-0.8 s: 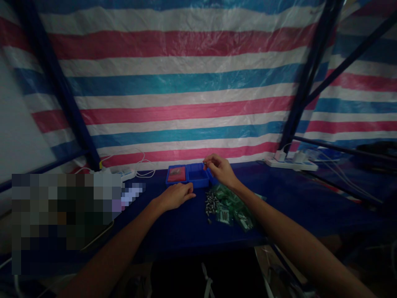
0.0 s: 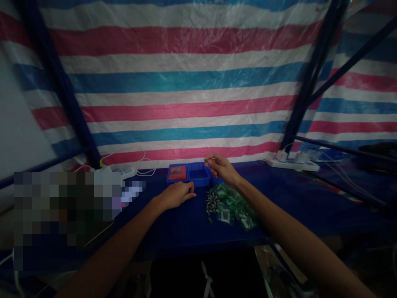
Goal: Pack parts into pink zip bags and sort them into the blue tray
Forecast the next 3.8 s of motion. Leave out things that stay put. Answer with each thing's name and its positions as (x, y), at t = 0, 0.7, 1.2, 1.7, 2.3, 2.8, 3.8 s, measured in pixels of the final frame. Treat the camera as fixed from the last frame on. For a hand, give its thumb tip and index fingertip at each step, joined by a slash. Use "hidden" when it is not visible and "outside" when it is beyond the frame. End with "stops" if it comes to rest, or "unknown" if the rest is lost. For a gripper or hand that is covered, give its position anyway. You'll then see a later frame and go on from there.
right hand: (207, 160)/(206, 160) (206, 159)/(207, 165) (209, 154)/(212, 165) (209, 154)/(215, 167) (206, 158)/(209, 167) (203, 164)/(208, 164) (206, 161)/(209, 164)

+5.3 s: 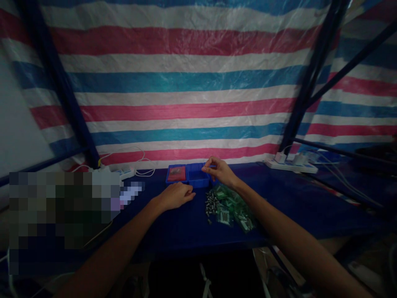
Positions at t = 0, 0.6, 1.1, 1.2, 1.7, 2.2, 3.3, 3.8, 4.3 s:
small metal screw: (203, 168) (204, 166) (205, 166) (203, 167) (201, 168) (202, 168) (214, 226) stops
right hand: (201, 168)/(208, 167) (201, 167)/(205, 171) (202, 165)/(206, 174) (201, 167)/(205, 173) (201, 172)/(199, 168) (202, 172)/(202, 167) (201, 168)/(213, 174) (202, 165)/(213, 173) (201, 168)/(206, 168)

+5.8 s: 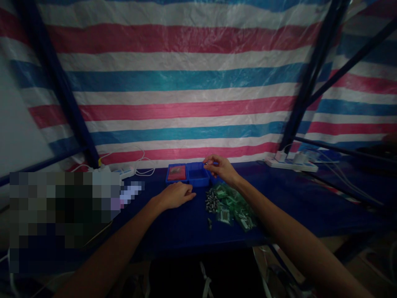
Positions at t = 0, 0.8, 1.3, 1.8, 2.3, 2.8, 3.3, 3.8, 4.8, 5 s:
right hand: (203, 167)/(205, 164) (201, 172)/(205, 167) (203, 166)/(201, 165) (206, 161)/(203, 163) (202, 170)/(202, 166) (202, 169)/(202, 166) (205, 162)/(203, 165) (204, 169)/(203, 167) (204, 173)/(203, 173) (205, 175)/(203, 175)

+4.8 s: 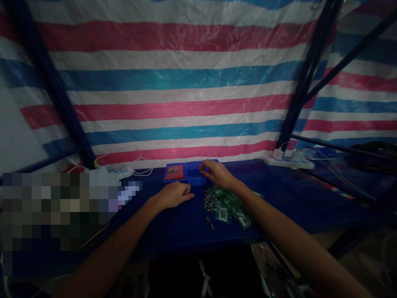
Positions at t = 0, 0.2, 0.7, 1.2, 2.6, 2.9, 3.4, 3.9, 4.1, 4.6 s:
small metal screw: (208, 219) (208, 219) (208, 219) (208, 219) (208, 219) (208, 219) (208, 219) (199, 210) (198, 206) (195, 196)
left hand: (193, 196)/(185, 197) (194, 196)/(185, 197) (194, 195)/(186, 197) (193, 195)/(185, 197) (193, 195)/(187, 195) (191, 194)/(188, 193) (193, 195)/(188, 195) (202, 213)/(193, 201) (202, 212)/(194, 201) (197, 198)/(195, 195)
right hand: (202, 172)/(201, 172) (203, 174)/(201, 174) (204, 175)/(202, 176) (205, 175)/(203, 177) (204, 176)/(202, 177) (199, 189)/(202, 188) (203, 192)/(202, 193) (204, 192)/(203, 193) stops

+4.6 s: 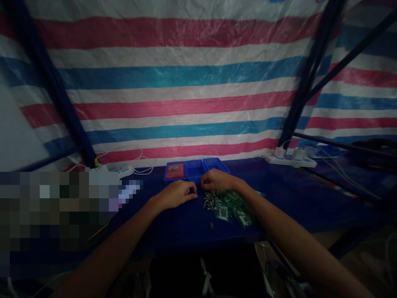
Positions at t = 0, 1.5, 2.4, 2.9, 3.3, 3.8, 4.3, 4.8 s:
small metal screw: (195, 195) (197, 193) (202, 201) (201, 201) (200, 201) (197, 198) (196, 196) (194, 194)
left hand: (198, 197)/(196, 194) (199, 196)/(195, 192) (206, 205)/(202, 201) (204, 203)/(202, 204) (203, 204)/(200, 201) (200, 200)/(197, 196) (199, 199)/(195, 197) (192, 198)/(194, 197)
right hand: (206, 188)/(206, 192) (204, 181)/(204, 180) (204, 169)/(205, 169) stops

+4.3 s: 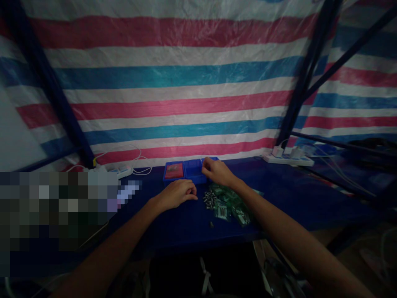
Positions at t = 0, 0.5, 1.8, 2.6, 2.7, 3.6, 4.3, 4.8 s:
left hand: (198, 198)/(194, 197) (191, 198)/(193, 197) (194, 195)/(196, 192) stops

